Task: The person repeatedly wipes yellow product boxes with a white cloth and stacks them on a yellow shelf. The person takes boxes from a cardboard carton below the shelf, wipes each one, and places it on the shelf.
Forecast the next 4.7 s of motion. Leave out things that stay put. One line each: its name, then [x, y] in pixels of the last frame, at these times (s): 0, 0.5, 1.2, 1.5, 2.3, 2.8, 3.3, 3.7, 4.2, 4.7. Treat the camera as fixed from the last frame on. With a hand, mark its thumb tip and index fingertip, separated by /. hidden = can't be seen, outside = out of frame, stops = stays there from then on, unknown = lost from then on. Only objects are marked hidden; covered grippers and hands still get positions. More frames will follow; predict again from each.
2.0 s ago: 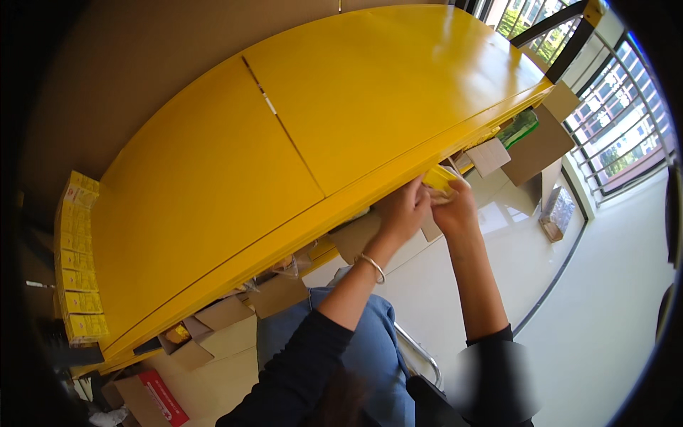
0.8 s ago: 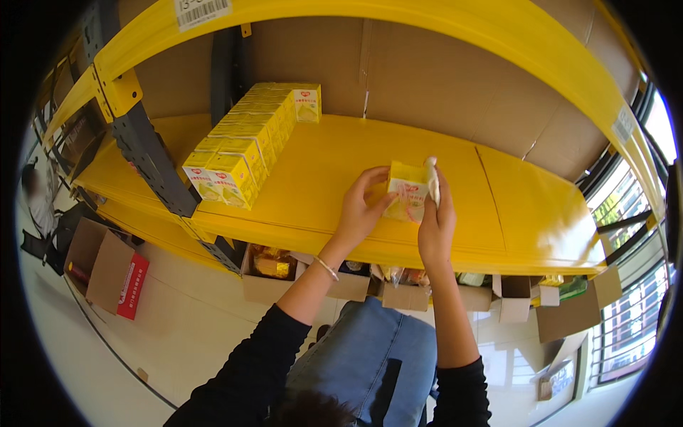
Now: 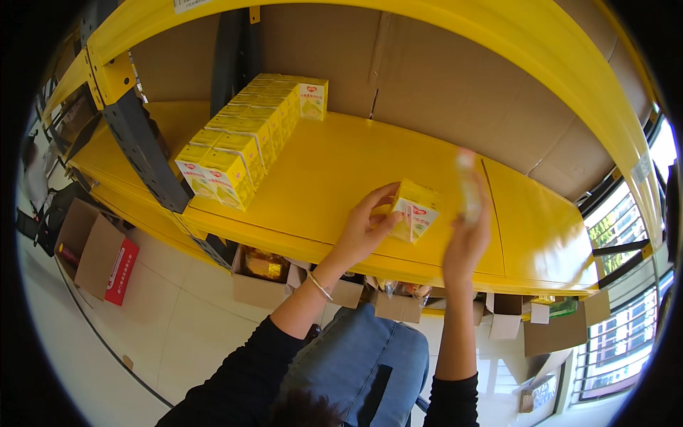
white cloth with pink trim: [467, 187] [435, 209] [447, 219] [428, 250] [474, 208] [429, 237] [414, 233] [415, 178] [398, 209] [362, 244]
yellow pear drink carton: [413, 211] [409, 211] [406, 209] [409, 209] [410, 205] [402, 197] [391, 200] [395, 201] [359, 191] [351, 189]
left hand: [393, 217]/[392, 187] [397, 215]/[395, 185] [396, 216]/[394, 186] [396, 213]/[394, 185] [392, 208]/[392, 182] [402, 220]/[386, 183] [408, 228]/[397, 188] [402, 227]/[397, 194] [346, 184]/[364, 176] [334, 181]/[355, 177]
right hand: [453, 211]/[464, 186] [435, 239]/[437, 200] [445, 253]/[444, 215] [422, 274]/[417, 249] [461, 227]/[477, 200] [438, 250]/[435, 229] [415, 248]/[413, 226] [420, 209]/[418, 177] [397, 233]/[403, 209] [367, 261]/[368, 241]

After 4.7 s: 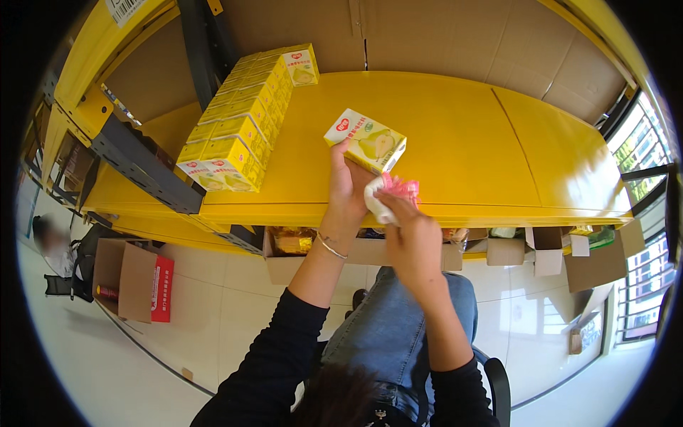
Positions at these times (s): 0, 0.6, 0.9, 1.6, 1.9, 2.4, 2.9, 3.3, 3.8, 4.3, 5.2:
white cloth with pink trim: [388, 196] [396, 139] [404, 153] [424, 185] [405, 183] [369, 132] hidden hidden hidden hidden [478, 239]
yellow pear drink carton: [366, 142] [358, 133] [372, 146] [402, 146] [393, 145] [371, 96] [336, 78] [324, 72] [322, 70] [321, 70] [299, 72]
left hand: [345, 137]/[367, 129] [353, 136]/[371, 125] [359, 134]/[382, 125] [407, 168]/[396, 134] [383, 166]/[366, 132] [355, 113]/[343, 117] [326, 90]/[319, 95] [319, 86]/[306, 85] [324, 88]/[305, 85] [322, 88]/[311, 88] [302, 92]/[309, 91]
right hand: [398, 214]/[394, 192] [384, 165]/[368, 137] [424, 167]/[410, 151] [415, 172]/[431, 136] [391, 170]/[409, 133] [365, 116]/[387, 96] [329, 91]/[348, 72] [318, 86]/[334, 70] [318, 87]/[332, 70] [322, 91]/[335, 70] [477, 249]/[484, 227]

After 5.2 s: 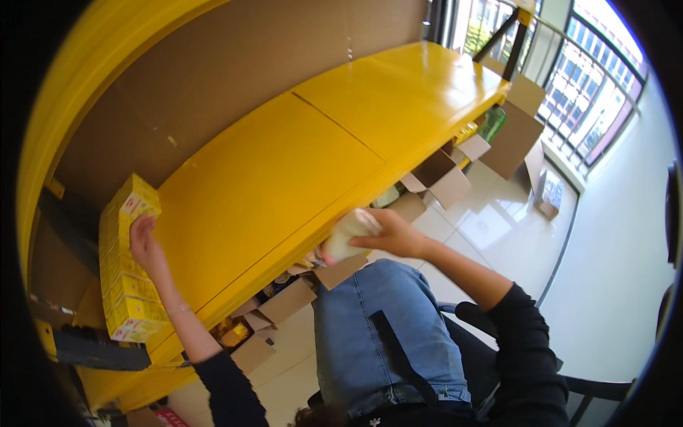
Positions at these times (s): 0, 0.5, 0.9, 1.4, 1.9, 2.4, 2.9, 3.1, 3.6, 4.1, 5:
white cloth with pink trim: [348, 236] [451, 178] [419, 174] hidden hidden hidden [481, 214] [434, 198] [240, 175] [245, 185] [277, 220]
yellow pear drink carton: hidden hidden hidden hidden hidden hidden [470, 195] [409, 177] [250, 209] [254, 211] [253, 197]
left hand: [146, 224]/[151, 218] [416, 220]/[422, 213] [413, 167]/[411, 160] [396, 158]/[393, 152] [402, 161]/[398, 157] [429, 175]/[428, 160] [473, 207]/[472, 162] [423, 190]/[395, 143] [245, 199]/[231, 186] [257, 203]/[244, 195] [225, 208]/[249, 200]
right hand: [352, 246]/[347, 222] [455, 178]/[451, 174] [409, 171]/[408, 171] [391, 167]/[384, 168] [405, 170]/[393, 169] [431, 162]/[421, 162] [484, 176]/[462, 185] [424, 152]/[412, 160] [226, 177]/[246, 182] [254, 207]/[227, 189] [296, 246]/[262, 229]

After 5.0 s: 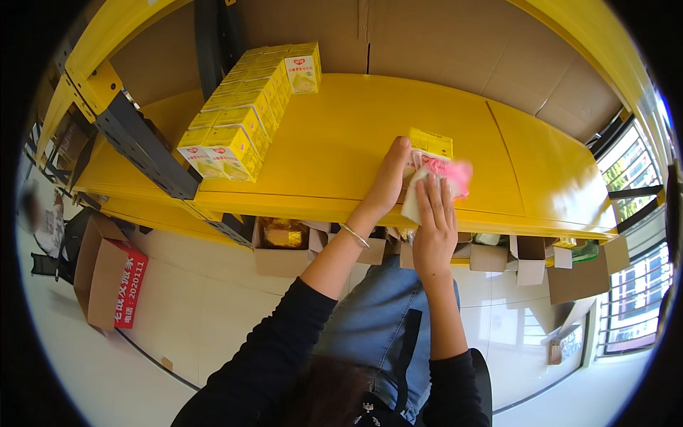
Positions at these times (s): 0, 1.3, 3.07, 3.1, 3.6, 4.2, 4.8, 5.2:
white cloth with pink trim: [434, 187] [437, 175] [395, 180] [394, 182] [403, 151] [442, 187] [448, 184] [405, 174]
yellow pear drink carton: [429, 153] [416, 158] [359, 150] [359, 150] [368, 151] [412, 159] [396, 160] [374, 159]
left hand: [403, 140]/[420, 152] [394, 140]/[401, 143] [324, 137]/[371, 131] [325, 136]/[372, 130] [340, 133]/[377, 130] [427, 175]/[408, 134] [400, 178]/[385, 138] [364, 169]/[349, 156]
right hand: [427, 217]/[420, 182] [431, 203]/[442, 170] [387, 205]/[395, 173] [387, 209]/[393, 178] [413, 187]/[406, 153] [439, 211]/[436, 190] [447, 199]/[451, 177] [390, 181]/[404, 154]

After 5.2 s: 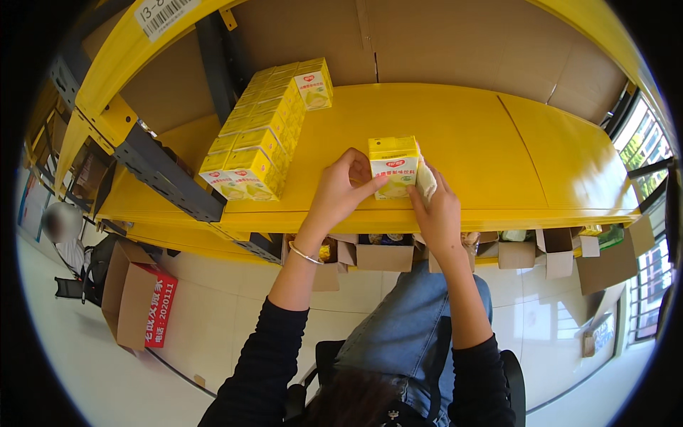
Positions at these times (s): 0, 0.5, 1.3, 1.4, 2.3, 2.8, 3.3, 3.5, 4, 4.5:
white cloth with pink trim: [426, 179] [386, 127] [341, 102] [341, 102] [331, 102] [341, 136] [539, 263] [561, 253] [541, 227] [536, 240]
yellow pear drink carton: [394, 168] [357, 125] [317, 98] [316, 98] [309, 98] [300, 96] [311, 99] stops
left hand: [385, 179]/[369, 167] [351, 125]/[342, 121] [328, 114]/[312, 106] [326, 115]/[313, 105] [324, 113]/[304, 105] [306, 108]/[297, 104] [374, 125]/[368, 101] [502, 264]/[513, 259] [547, 221]/[549, 212] [540, 214]/[539, 202]
right hand: [412, 188]/[423, 160] [374, 143]/[383, 120] [335, 113]/[344, 98] [333, 114]/[343, 101] [326, 123]/[330, 100] [342, 160]/[338, 148] [542, 272]/[540, 260] [564, 258]/[564, 247] [539, 225]/[539, 224] [535, 230]/[533, 222]

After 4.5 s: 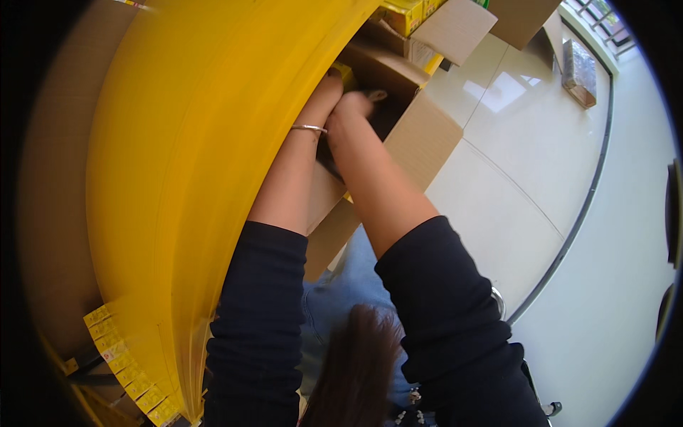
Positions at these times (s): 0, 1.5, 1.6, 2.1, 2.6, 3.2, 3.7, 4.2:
white cloth with pink trim: [375, 98] [483, 185] [519, 220] [130, 403] [116, 371] [125, 384] [125, 368] [164, 366]
yellow pear drink carton: [344, 76] [395, 170] [365, 236] [143, 400] [138, 369] [145, 357] [137, 353] [136, 358]
left hand: [333, 72]/[319, 56] [404, 278]/[349, 201] [380, 337]/[295, 318] [179, 404]/[134, 408] [155, 369]/[118, 350] [157, 365]/[126, 344] [153, 366]/[126, 341] [146, 369]/[126, 346]
right hand: [354, 93]/[344, 85] [470, 176]/[443, 139] [508, 252]/[477, 177] [144, 418]/[113, 384] [127, 372]/[108, 369] [129, 379]/[110, 388] [152, 372]/[116, 373] [192, 377]/[157, 365]

